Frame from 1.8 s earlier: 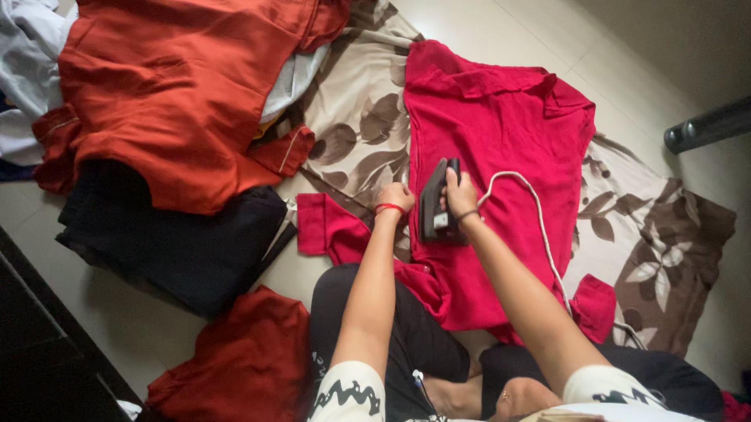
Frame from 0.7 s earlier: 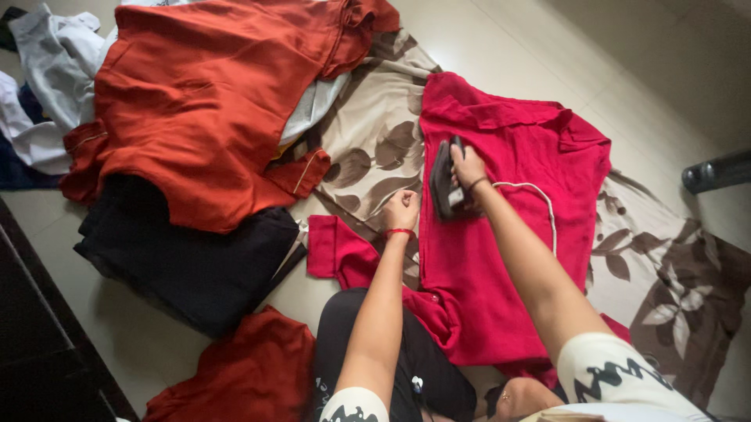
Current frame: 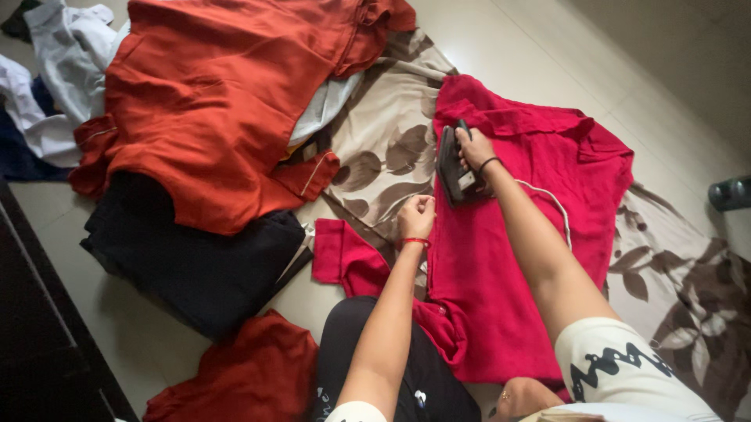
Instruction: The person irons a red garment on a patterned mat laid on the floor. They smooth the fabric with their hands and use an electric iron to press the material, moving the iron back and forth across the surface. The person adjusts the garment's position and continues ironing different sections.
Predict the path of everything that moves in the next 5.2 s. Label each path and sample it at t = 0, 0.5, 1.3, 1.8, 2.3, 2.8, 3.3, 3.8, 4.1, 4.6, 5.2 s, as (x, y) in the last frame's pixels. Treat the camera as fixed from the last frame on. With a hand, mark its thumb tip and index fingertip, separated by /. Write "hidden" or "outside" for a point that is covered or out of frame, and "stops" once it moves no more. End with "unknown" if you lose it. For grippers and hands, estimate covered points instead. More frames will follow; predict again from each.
dark electric iron: (456, 164) (455, 192) (452, 165) (456, 181) (462, 233) (468, 227) (465, 216) (455, 250) (458, 217) (457, 204) (476, 222)
left hand: (431, 200)/(431, 201) (418, 190)/(417, 190) (411, 187)/(413, 188) (408, 184)/(407, 186) (424, 203)/(420, 202) (433, 229)/(428, 227) (437, 229)/(432, 227) (425, 205)/(423, 205) (422, 193)/(418, 194) (416, 187)/(413, 189) (420, 204)/(416, 203)
right hand: (459, 130)/(461, 143) (455, 156)/(457, 168) (458, 127)/(459, 139) (462, 143)/(466, 155) (470, 197)/(479, 206) (479, 189)/(486, 200) (475, 178)/(480, 190) (460, 215)/(465, 226) (465, 181)/(469, 193) (459, 168)/(464, 179) (482, 190)/(487, 199)

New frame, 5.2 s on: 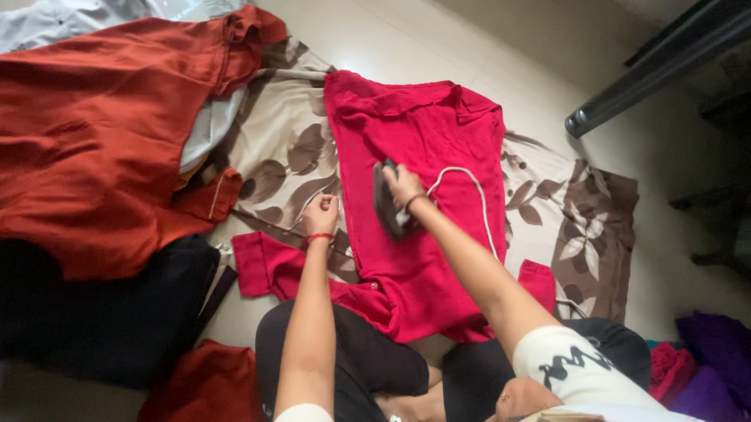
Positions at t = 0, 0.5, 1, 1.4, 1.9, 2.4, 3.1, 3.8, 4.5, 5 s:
dark electric iron: (392, 200) (480, 200) (448, 211) (405, 241) (505, 220) (563, 176) (554, 194) (571, 200) stops
crimson long-sleeved garment: (422, 209) (422, 209) (422, 209) (422, 209) (422, 209) (432, 211) (434, 212) (449, 215) (435, 243) (434, 235)
left hand: (336, 199)/(332, 199) (351, 211)/(344, 211) (363, 226)/(354, 226) (349, 223)/(343, 226) (360, 222)/(347, 221) (361, 212)/(352, 201) (362, 208)/(357, 204) (363, 207)/(364, 198) (337, 252)/(317, 228) (332, 242)/(324, 239)
right hand: (387, 170)/(396, 178) (485, 162)/(489, 173) (445, 177)/(449, 191) (393, 214)/(400, 217) (515, 183)/(512, 195) (571, 172)/(581, 170) (536, 207)/(554, 213) (534, 199)/(537, 188) (536, 253)/(540, 229) (531, 238)/(537, 235)

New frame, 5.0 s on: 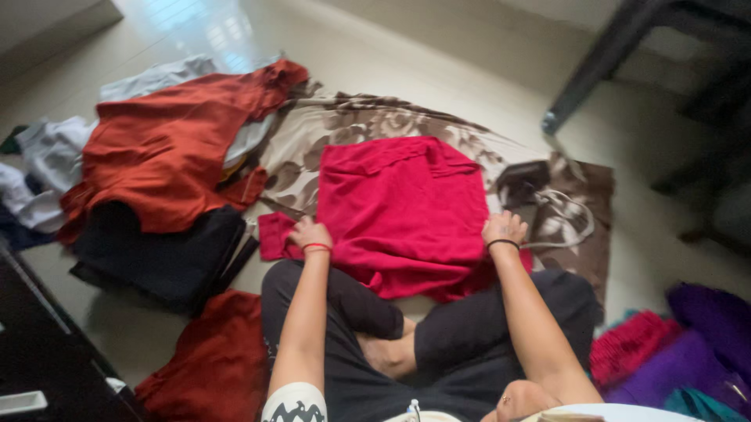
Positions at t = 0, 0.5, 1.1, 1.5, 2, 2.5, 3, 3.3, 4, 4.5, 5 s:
dark electric iron: (523, 184) (523, 184) (523, 184) (523, 184) (523, 184) (523, 184) (523, 184) (524, 178) (462, 199) (456, 219) (455, 214)
crimson long-sleeved garment: (404, 223) (392, 228) (382, 224) (380, 223) (387, 210) (401, 200) stops
left hand: (321, 228)/(315, 227) (334, 171)/(333, 166) (344, 169)/(341, 165) (325, 176)/(323, 170) (322, 150)/(325, 127) (424, 265)/(434, 245) (442, 239)/(447, 235) (460, 235)/(462, 223) (426, 147)/(431, 141) (467, 193)/(462, 193) (459, 198)/(462, 195)
right hand: (487, 224)/(494, 222) (443, 180)/(440, 175) (417, 180)/(422, 172) (440, 173)/(439, 172) (453, 141)/(465, 129) (425, 209)/(429, 194) (503, 221)/(517, 220) (503, 190)/(515, 189) (447, 174)/(443, 186) (434, 191)/(429, 203) (422, 201)/(419, 214)

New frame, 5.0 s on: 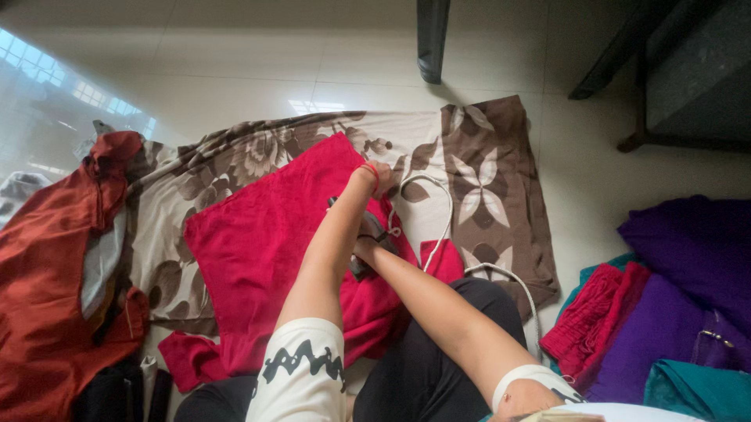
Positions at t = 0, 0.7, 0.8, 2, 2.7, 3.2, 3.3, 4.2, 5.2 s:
dark electric iron: (366, 239) (368, 224) (367, 218) (363, 223) (361, 214) (345, 187) (347, 191) (367, 198) (367, 231)
left hand: (377, 197)/(380, 190) (378, 175)/(387, 170) (366, 169)/(370, 164) (370, 173)/(370, 174) (356, 134)/(358, 131) (309, 274)/(296, 257) (312, 302)/(297, 281) (327, 281)/(305, 259) (328, 277)/(300, 256)
right hand: (332, 231)/(337, 243) (338, 195)/(346, 205) (343, 184)/(349, 197) (344, 194)/(357, 203) (343, 183)/(356, 195) (335, 152)/(342, 161) (337, 154)/(345, 164) (363, 159)/(373, 175) (367, 190)/(379, 205)

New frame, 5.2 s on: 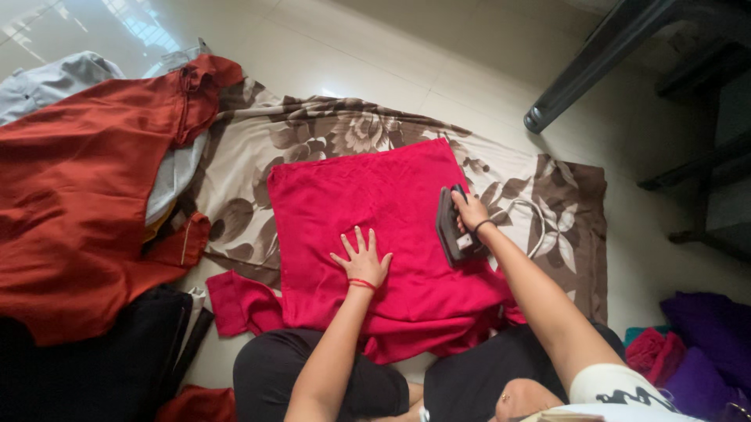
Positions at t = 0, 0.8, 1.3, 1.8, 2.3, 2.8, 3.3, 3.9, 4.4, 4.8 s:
dark electric iron: (456, 226) (413, 175) (424, 233) (404, 203) (395, 185) (396, 236) (366, 190) (372, 235) (337, 258) (364, 238)
left hand: (391, 256)/(370, 229) (378, 250)/(359, 226) (329, 253)/(307, 233) (289, 244)/(272, 242) (278, 247)/(269, 241) (286, 249)/(267, 238) (281, 249)/(267, 239) (299, 260)/(272, 236) (279, 246)/(256, 229) (269, 240)/(242, 222)
right hand: (455, 192)/(456, 208) (409, 138)/(410, 155) (420, 199)/(422, 213) (399, 169)/(402, 185) (389, 147)/(392, 164) (389, 201)/(393, 216) (360, 154)/(364, 169) (360, 201)/(366, 215) (315, 240)/(329, 239) (346, 209)/(361, 212)

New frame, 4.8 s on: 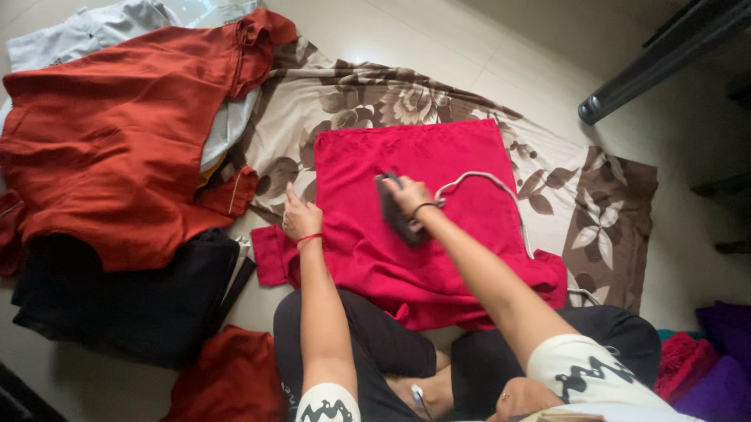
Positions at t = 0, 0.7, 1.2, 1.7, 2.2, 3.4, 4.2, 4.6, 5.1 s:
dark electric iron: (400, 211) (476, 201) (404, 156) (380, 164) (483, 152) (425, 137) (366, 137) (350, 131) (385, 166)
left hand: (310, 203)/(287, 182) (326, 192)/(302, 173) (338, 191)/(326, 171) (328, 205)/(323, 186) (330, 205)/(323, 186) (357, 200)/(343, 182) (354, 196)/(334, 180) (352, 198)/(331, 181) (348, 198)/(320, 186)
right hand: (387, 180)/(399, 185) (483, 161)/(480, 181) (402, 115)/(403, 134) (368, 128)/(378, 143) (472, 116)/(482, 135) (409, 111)/(419, 120) (344, 115)/(361, 123) (327, 106)/(345, 115) (364, 150)/(380, 156)

